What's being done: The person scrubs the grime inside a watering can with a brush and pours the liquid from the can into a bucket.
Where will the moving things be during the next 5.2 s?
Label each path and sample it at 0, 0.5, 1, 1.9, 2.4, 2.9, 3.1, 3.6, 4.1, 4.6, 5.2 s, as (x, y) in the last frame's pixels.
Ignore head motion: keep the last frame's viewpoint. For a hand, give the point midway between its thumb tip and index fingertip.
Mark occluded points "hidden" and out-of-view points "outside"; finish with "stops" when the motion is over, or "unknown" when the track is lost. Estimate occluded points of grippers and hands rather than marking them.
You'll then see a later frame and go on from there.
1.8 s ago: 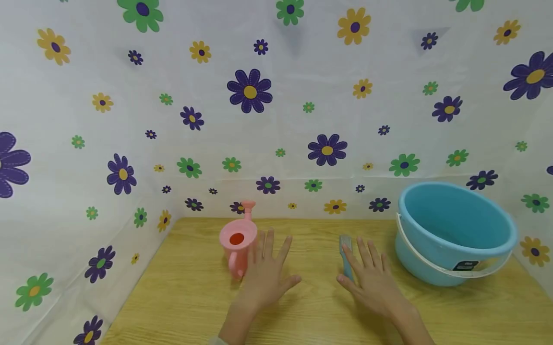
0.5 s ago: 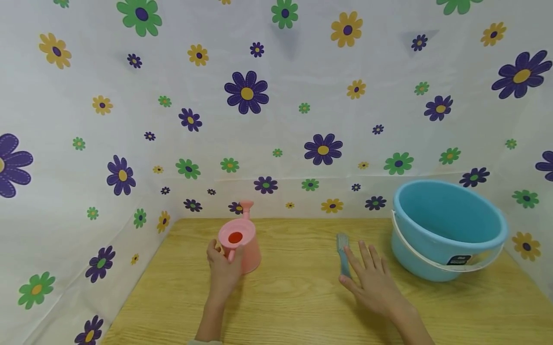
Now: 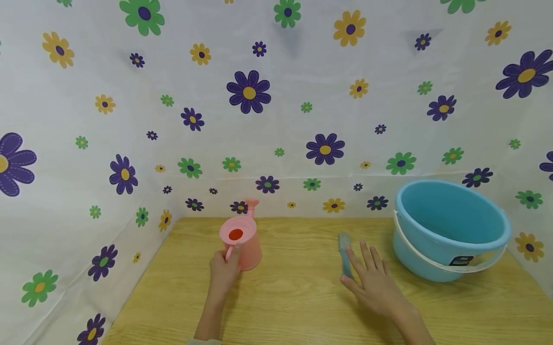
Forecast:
pink watering can: (241, 241) (242, 240) (241, 239) (242, 241) (246, 242) (247, 237) (248, 235) (250, 234) stops
left hand: (229, 245) (233, 245) (235, 243) (235, 243) (240, 246) (241, 238) (241, 236) (241, 235) (245, 237) stops

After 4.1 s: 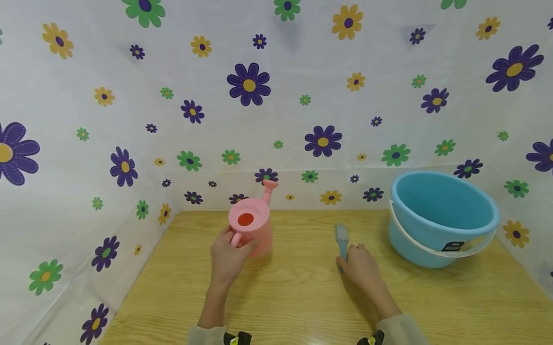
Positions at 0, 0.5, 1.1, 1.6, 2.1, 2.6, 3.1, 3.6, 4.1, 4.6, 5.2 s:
pink watering can: (251, 225) (253, 226) (254, 226) (254, 226) (256, 227) (257, 227) (259, 226) (266, 227) (266, 227) (266, 227) (273, 229)
blue scrub brush: (343, 246) (343, 246) (345, 247) (344, 248) (346, 248) (346, 248) (346, 246) (347, 241) (347, 227) (346, 221) (332, 226)
left hand: (245, 229) (248, 230) (248, 228) (247, 228) (249, 229) (250, 228) (252, 226) (258, 230) (258, 229) (259, 231) (265, 235)
right hand: (331, 255) (330, 254) (334, 252) (335, 257) (336, 256) (335, 255) (335, 253) (335, 248) (337, 235) (336, 231) (329, 236)

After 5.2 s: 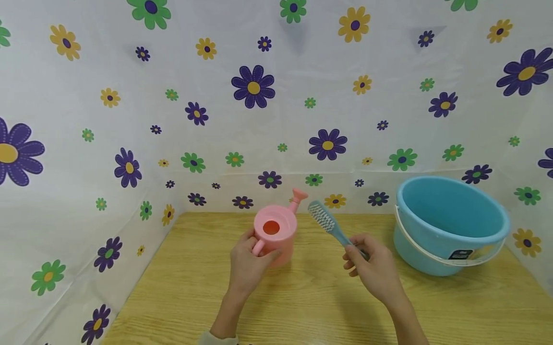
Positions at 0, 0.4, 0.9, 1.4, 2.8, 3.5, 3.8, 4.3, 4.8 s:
pink watering can: (276, 233) (282, 235) (290, 236) (292, 236) (297, 237) (299, 237) stops
blue scrub brush: (336, 231) (331, 238) (327, 242) (324, 245) (327, 234) (323, 225) (322, 224) (319, 224) (319, 228)
left hand: (267, 238) (273, 241) (279, 246) (281, 246) (285, 246) (286, 249) (286, 251) stops
right hand: (333, 241) (330, 244) (328, 246) (324, 247) (331, 230) (322, 213) (319, 211) (314, 213) (315, 217)

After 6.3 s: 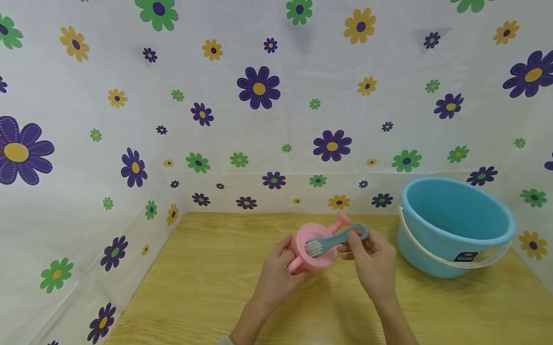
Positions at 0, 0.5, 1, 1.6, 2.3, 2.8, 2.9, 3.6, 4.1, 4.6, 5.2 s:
blue scrub brush: (334, 241) (334, 241) (334, 242) (334, 243) (326, 246) stops
right hand: (335, 229) (333, 230) (335, 227) (334, 230) (320, 235) (317, 235) (316, 237) (309, 240) (317, 237) stops

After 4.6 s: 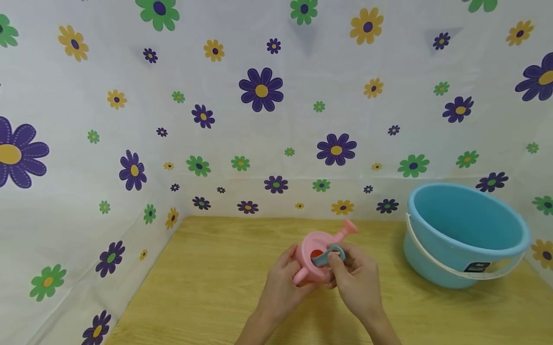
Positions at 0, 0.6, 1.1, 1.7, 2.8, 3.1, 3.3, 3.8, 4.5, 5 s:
right hand: (316, 244) (320, 243) (326, 240) (312, 248) (329, 240) (326, 247) (326, 250) (314, 257) (329, 250) (323, 251)

